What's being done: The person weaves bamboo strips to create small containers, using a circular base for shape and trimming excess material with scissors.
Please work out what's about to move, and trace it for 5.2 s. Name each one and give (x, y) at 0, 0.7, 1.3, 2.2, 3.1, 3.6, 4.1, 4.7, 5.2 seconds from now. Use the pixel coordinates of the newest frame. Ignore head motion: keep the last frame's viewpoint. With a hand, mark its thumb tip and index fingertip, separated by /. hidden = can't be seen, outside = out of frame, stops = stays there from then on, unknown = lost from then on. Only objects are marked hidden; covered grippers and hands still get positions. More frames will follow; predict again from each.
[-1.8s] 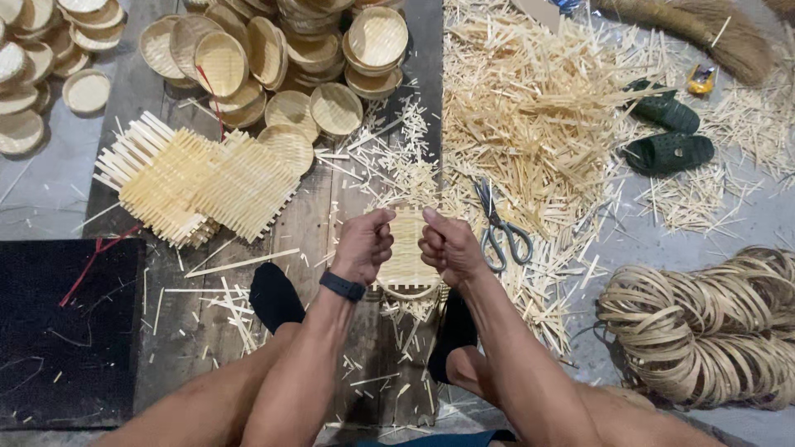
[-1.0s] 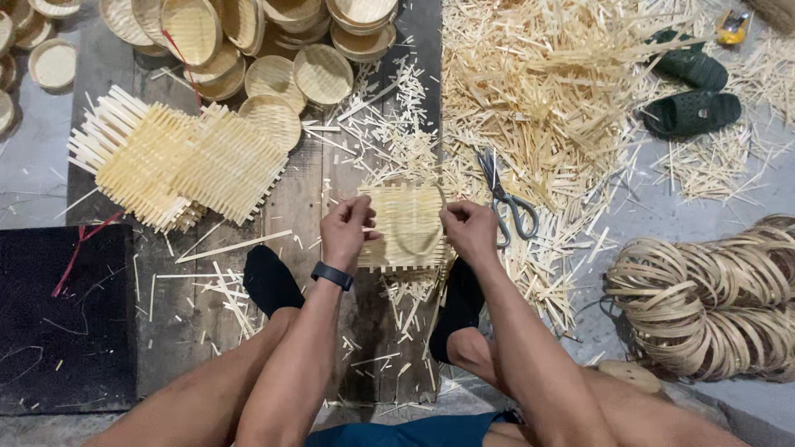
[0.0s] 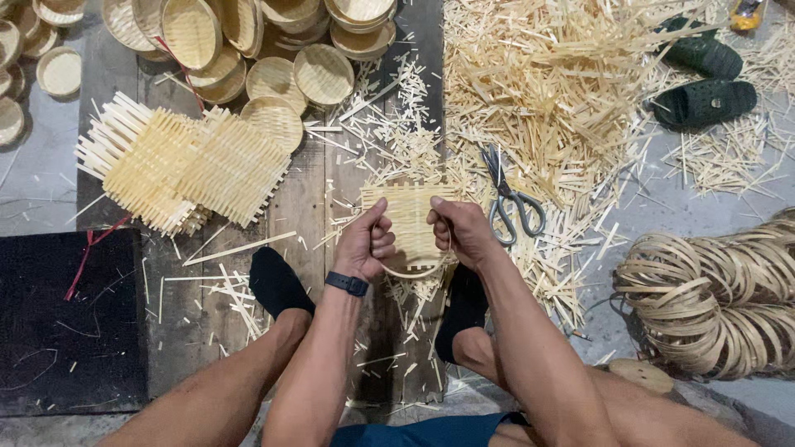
thin curved bamboo rim strip: (411, 274) (413, 268) (408, 192) (406, 229) (410, 219) (419, 215) (423, 221) (418, 222) (405, 226)
left hand: (382, 201)/(382, 223) (375, 197)/(380, 216) (372, 207)/(372, 206) (379, 225)/(373, 220) (385, 216)/(378, 212) (414, 192)/(414, 184) (412, 191)/(412, 192) (416, 190)/(412, 193) (380, 203)/(377, 208)
right hand: (434, 201)/(435, 221) (443, 194)/(443, 218) (437, 218)/(439, 213) (436, 221)/(440, 216) (437, 212)/(441, 207) (412, 238)/(413, 258) (412, 248)/(408, 264) (430, 202)/(435, 210) (388, 193)/(403, 201)

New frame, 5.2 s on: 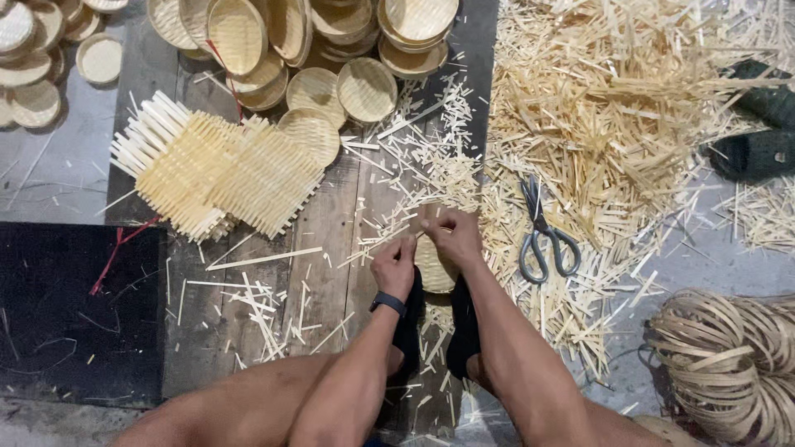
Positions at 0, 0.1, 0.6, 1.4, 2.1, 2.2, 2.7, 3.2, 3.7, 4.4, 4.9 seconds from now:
woven bamboo piece (mat shaped into a round tray): (434, 257) (432, 257) (439, 258) (445, 255) (438, 241) (443, 240) (445, 245) (446, 250) (443, 248) (446, 256) (447, 253)
metal scissors with dark handles: (542, 230) (542, 230) (542, 230) (537, 242) (509, 278) (515, 277) (507, 261) (500, 256) stops
left hand: (411, 229)/(406, 233) (413, 232)/(407, 239) (422, 235)/(417, 241) (445, 271)/(443, 239) (445, 260)/(446, 241) (444, 260)/(453, 245) (455, 263)/(451, 239) (449, 264)/(457, 241) (445, 266)/(457, 240) (438, 271)/(452, 244) (441, 272)/(463, 250)
right hand: (420, 220)/(434, 228) (419, 221)/(435, 232) (578, 197)/(585, 195) (530, 281)/(541, 263) (502, 296)/(518, 282) (503, 289)/(520, 274) (510, 278)/(531, 268) (507, 272)/(529, 257) (507, 274)/(526, 261) stops

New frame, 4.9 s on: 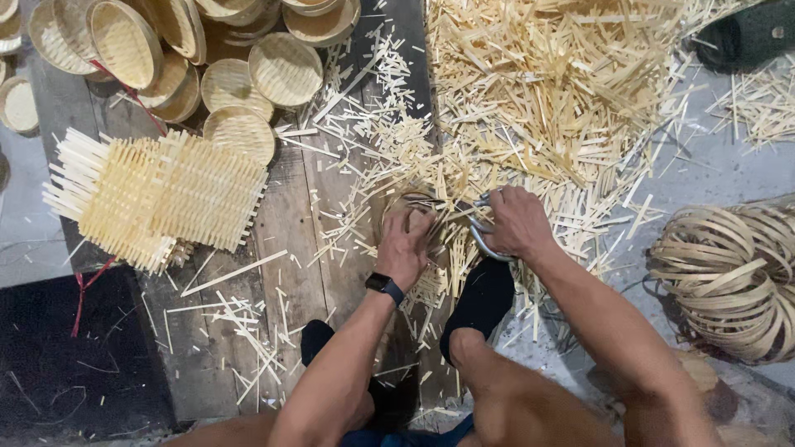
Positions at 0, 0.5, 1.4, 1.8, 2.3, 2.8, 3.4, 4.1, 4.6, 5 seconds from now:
woven bamboo piece (mat shaped into a round tray): (414, 219) (415, 221) (423, 220) (442, 232) (433, 237) (423, 243) (418, 253) (190, 105) (32, 92) (32, 92)
round wooden mold with handle: (415, 221) (414, 224) (422, 225) (432, 242) (423, 234) (418, 238) (429, 241) (452, 229) (407, 222) (405, 220)
metal scissors with dark handles: (470, 210) (474, 208) (514, 205) stops
left hand: (417, 237)/(434, 210) (414, 246)/(426, 212) (421, 222)/(402, 203) (420, 204)/(417, 205) (395, 230)/(404, 232) (401, 253)/(410, 249) (413, 227)/(412, 221) (220, 146)/(254, 134) (390, 209)/(382, 202) (210, 209)/(199, 224)
right hand: (483, 227)/(503, 208) (488, 226)/(506, 207) (515, 229)/(550, 207) (447, 222)/(449, 217) (448, 236)/(446, 240) (442, 243)/(445, 248) (427, 241)/(438, 240) (467, 219)/(456, 223) (430, 215)/(425, 217) (426, 225)/(429, 236)

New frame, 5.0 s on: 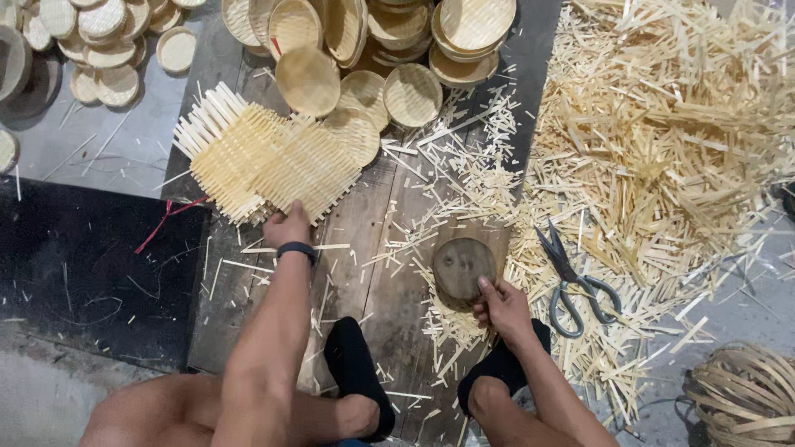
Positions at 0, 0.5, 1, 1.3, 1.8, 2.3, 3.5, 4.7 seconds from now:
metal scissors with dark handles: (573, 281) (573, 281) (573, 281) (573, 281) (573, 281) (573, 281) (573, 281) (561, 308)
square woven bamboo mat: (306, 171) (349, 210) (352, 218) stops
square woven bamboo mat: (245, 161) (245, 161) (360, 189) (459, 269) (466, 272) (462, 271) (480, 305) (480, 305)
bundle of coiled bamboo strips: (745, 397) (745, 397) (745, 397) (745, 397) (745, 397) (745, 397) outside outside
left hand: (296, 197)/(281, 207) (315, 225)/(311, 226) (327, 209)/(314, 211) (428, 266)/(419, 252) (435, 268)/(424, 255) (431, 267)/(423, 256) (445, 370)/(436, 327) (450, 446)/(460, 426)
right hand: (481, 280)/(478, 291) (483, 281)/(480, 294) (504, 277)/(497, 280) (490, 278)/(494, 281) (491, 281)/(503, 289) (487, 281)/(497, 283) (715, 417)/(753, 435) (557, 347)/(574, 328)

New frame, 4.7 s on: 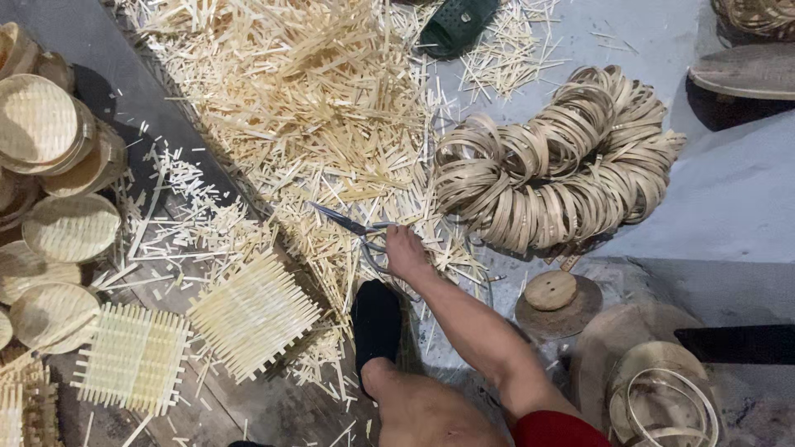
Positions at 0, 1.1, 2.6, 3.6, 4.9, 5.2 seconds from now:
metal scissors with dark handles: (368, 233) (501, 269) (424, 297) (385, 241) stops
thin curved bamboo rim strip: hidden hidden (332, 362) (325, 319) (286, 302) (313, 337)
left hand: (323, 436)/(301, 420) (333, 409)/(326, 402) (332, 375)/(327, 359) (267, 283)/(286, 280) (232, 282)/(266, 287) (245, 290)/(258, 295)
right hand: (397, 259)/(395, 235) (484, 264)/(483, 270) (423, 326)/(439, 309) (348, 291)/(346, 275) (288, 278)/(284, 272) (304, 254)/(306, 275)

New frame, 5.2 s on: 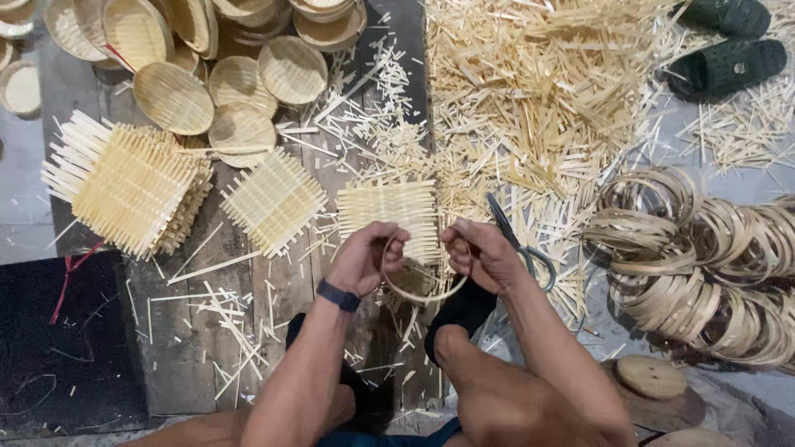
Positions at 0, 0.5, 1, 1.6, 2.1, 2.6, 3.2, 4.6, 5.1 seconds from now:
square woven bamboo mat: (388, 221) (388, 221) (388, 221) (388, 221) (388, 221) (388, 221) (388, 221) (405, 226) (400, 227)
thin curved bamboo rim strip: (424, 297) (418, 289) (412, 277) (405, 200) (397, 226) (395, 224) (399, 224) (406, 228) (406, 226)
left hand: (390, 222)/(397, 232) (395, 209)/(402, 223) (371, 205)/(369, 226) (370, 212)/(369, 205) (366, 222)/(359, 217) (367, 218)/(360, 211) (372, 219)/(365, 213) (404, 197)/(402, 192) (403, 190)/(403, 194)
right hand: (460, 223)/(446, 241) (459, 208)/(459, 241) (465, 222)/(446, 254) (449, 214)/(452, 216) (426, 213)/(431, 207) (424, 211)/(428, 206) (426, 211)/(432, 207) (415, 238)/(417, 251) (419, 206)/(427, 220)

